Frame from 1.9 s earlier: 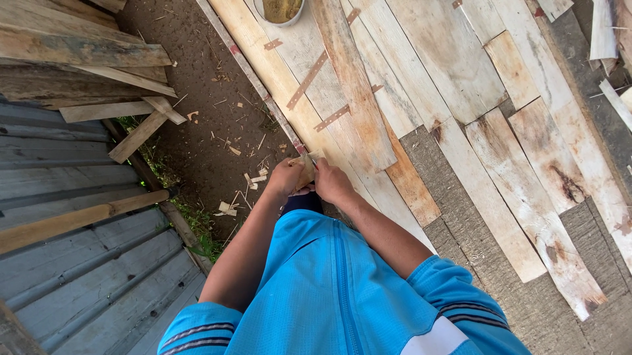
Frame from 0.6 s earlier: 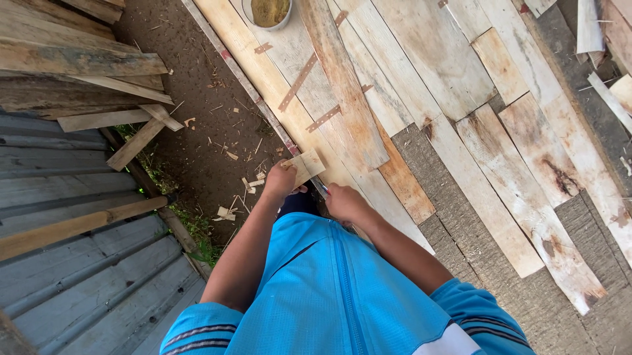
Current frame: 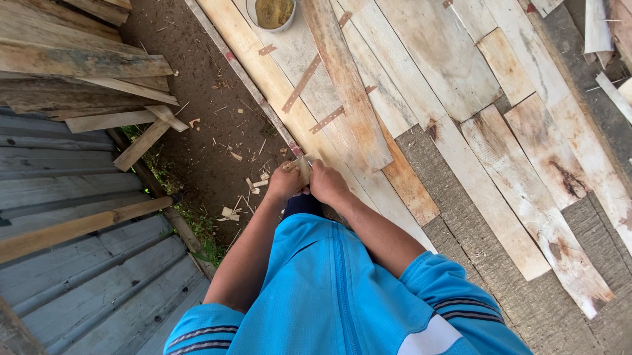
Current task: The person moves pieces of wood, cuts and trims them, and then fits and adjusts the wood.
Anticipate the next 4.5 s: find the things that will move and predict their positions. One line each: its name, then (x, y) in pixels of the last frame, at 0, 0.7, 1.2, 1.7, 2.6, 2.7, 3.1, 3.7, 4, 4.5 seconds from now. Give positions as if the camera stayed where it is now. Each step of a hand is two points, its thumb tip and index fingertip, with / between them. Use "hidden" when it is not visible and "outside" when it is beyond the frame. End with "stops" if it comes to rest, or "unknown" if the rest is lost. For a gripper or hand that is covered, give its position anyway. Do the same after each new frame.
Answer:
red utility knife: (310, 164) (317, 175) (335, 155) (361, 161) (374, 173) (378, 175) (415, 170) (430, 188) (565, 221) (495, 167)
small wood veneer piece: (299, 171) (305, 170) (311, 169) (328, 162) (349, 148) (354, 151) (420, 132) (444, 158) (622, 199) (509, 136)
left hand: (302, 168)/(305, 165) (305, 169)/(306, 165) (307, 166)/(310, 163) (323, 157)/(326, 152) (345, 145)/(349, 143) (352, 147)/(356, 145) (381, 120)/(386, 115) (407, 117)/(407, 123) (419, 128)/(421, 134) (411, 140)/(410, 138)
right hand: (313, 173)/(317, 173) (317, 185)/(322, 188) (325, 160)/(331, 161) (346, 150)/(352, 148) (361, 150)/(367, 151) (366, 152)/(373, 153) (427, 143)/(424, 146) (447, 169)/(443, 171) (596, 204)/(595, 207) (506, 141)/(508, 143)

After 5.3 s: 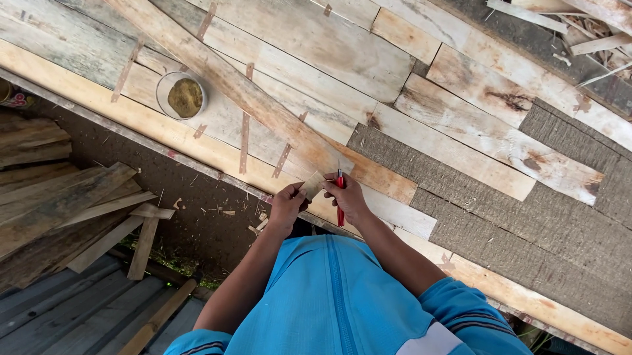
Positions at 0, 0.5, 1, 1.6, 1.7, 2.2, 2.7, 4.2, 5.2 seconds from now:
red utility knife: (340, 195) (334, 201) (397, 167) (445, 85) (442, 81) (439, 84) (420, 102) (421, 97) (435, 79)
small wood veneer piece: (313, 185) (307, 186) (375, 144) (423, 71) (422, 68) (419, 68) (416, 76) (414, 70) (416, 70)
left hand: (304, 190)/(307, 185) (298, 192)/(296, 184) (359, 144)/(360, 132) (399, 74)/(406, 57) (401, 72)/(407, 57) (404, 74)/(412, 58) (407, 58)/(413, 53) (411, 73)/(413, 57) (410, 75)/(412, 58)
right hand: (322, 184)/(327, 177) (318, 186)/(324, 181) (388, 152)/(393, 147) (436, 73)/(438, 74) (432, 72)/(435, 73) (430, 75)/(433, 75) (416, 83)/(422, 89) (414, 77)/(419, 86) (424, 73)/(436, 72)

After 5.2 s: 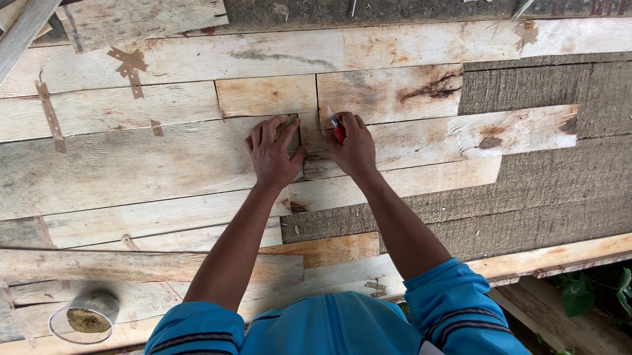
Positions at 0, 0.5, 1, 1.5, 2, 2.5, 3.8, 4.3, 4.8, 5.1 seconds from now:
red utility knife: (338, 130) (334, 131) (335, 125) hidden hidden hidden hidden (325, 128) stops
right hand: (322, 132)/(335, 121) (331, 133)/(326, 118) (332, 134)/(331, 119) (326, 137)/(335, 134) (321, 135)/(327, 131) (323, 133)/(327, 130) (326, 135)/(330, 133) (329, 129)/(332, 130) stops

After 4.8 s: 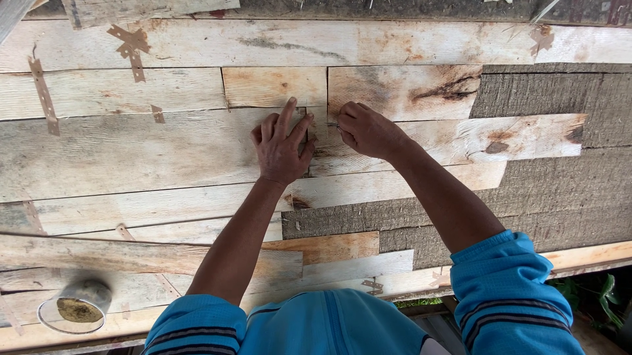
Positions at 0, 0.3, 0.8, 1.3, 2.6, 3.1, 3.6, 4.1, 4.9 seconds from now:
red utility knife: (334, 125) (333, 124) (332, 123) (331, 122) (398, 128) (368, 189) (336, 253) (302, 321) (280, 336)
small wood veneer piece: (317, 124) (317, 124) (316, 123) (317, 122) (315, 120) (294, 154) (270, 252) (267, 317) (251, 322)
left hand: (313, 135)/(313, 113) (312, 139)/(310, 116) (312, 137)/(310, 115) (312, 137)/(310, 115) (308, 136)/(308, 114) (288, 167)/(294, 170) (267, 258)/(273, 262) (261, 330)/(268, 332) (198, 344)/(193, 337)
right hand: (340, 128)/(342, 127) (338, 131)/(343, 128) (350, 125)/(355, 124) (348, 123)/(357, 124) (332, 122)/(338, 120) (307, 178)/(321, 176) (287, 273)/(301, 267) (272, 306)/(278, 297) (250, 325)/(255, 309)

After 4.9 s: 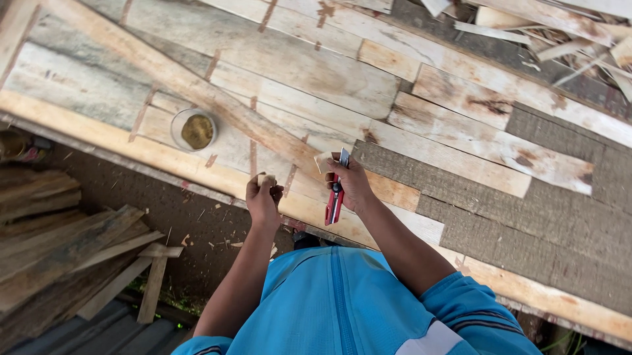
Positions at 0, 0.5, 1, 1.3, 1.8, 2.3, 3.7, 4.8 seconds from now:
red utility knife: (337, 189) (322, 199) (358, 175) (412, 200) (414, 194) hidden (421, 179) hidden
small wood veneer piece: (324, 163) (315, 176) (339, 164) (369, 155) (379, 150) (385, 147) (395, 148) (404, 85)
left hand: (267, 179)/(264, 176) (251, 201)/(240, 208) (332, 170)/(333, 169) (362, 163)/(364, 162) (373, 157)/(377, 159) (380, 148)/(382, 152) (390, 147)/(386, 135) (389, 90)/(403, 74)
right hand: (326, 159)/(330, 157) (305, 179)/(309, 165) (348, 172)/(351, 163) (370, 170)/(374, 165) (380, 164)/(380, 159) (408, 147)/(405, 143) (412, 154)/(408, 145) (414, 85)/(413, 83)

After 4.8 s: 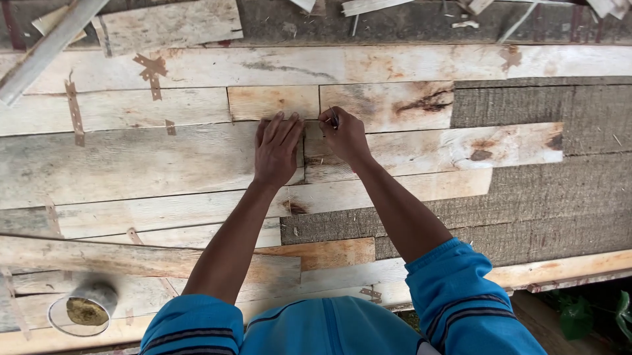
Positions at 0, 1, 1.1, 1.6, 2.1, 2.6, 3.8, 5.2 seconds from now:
red utility knife: hidden hidden hidden hidden (373, 171) (332, 151) hidden hidden
left hand: (295, 140)/(303, 118) (307, 137)/(308, 121) (307, 136)/(308, 120) (308, 133)/(308, 121) (308, 135)/(308, 122) (308, 134)/(305, 123) (314, 142)/(306, 119) (319, 170)/(313, 131)
right hand: (324, 124)/(320, 120) (324, 133)/(322, 119) (322, 134)/(322, 120) (326, 138)/(323, 119) (327, 149)/(324, 141) (325, 149)/(324, 140) (341, 160)/(345, 145) (372, 184)/(398, 156)

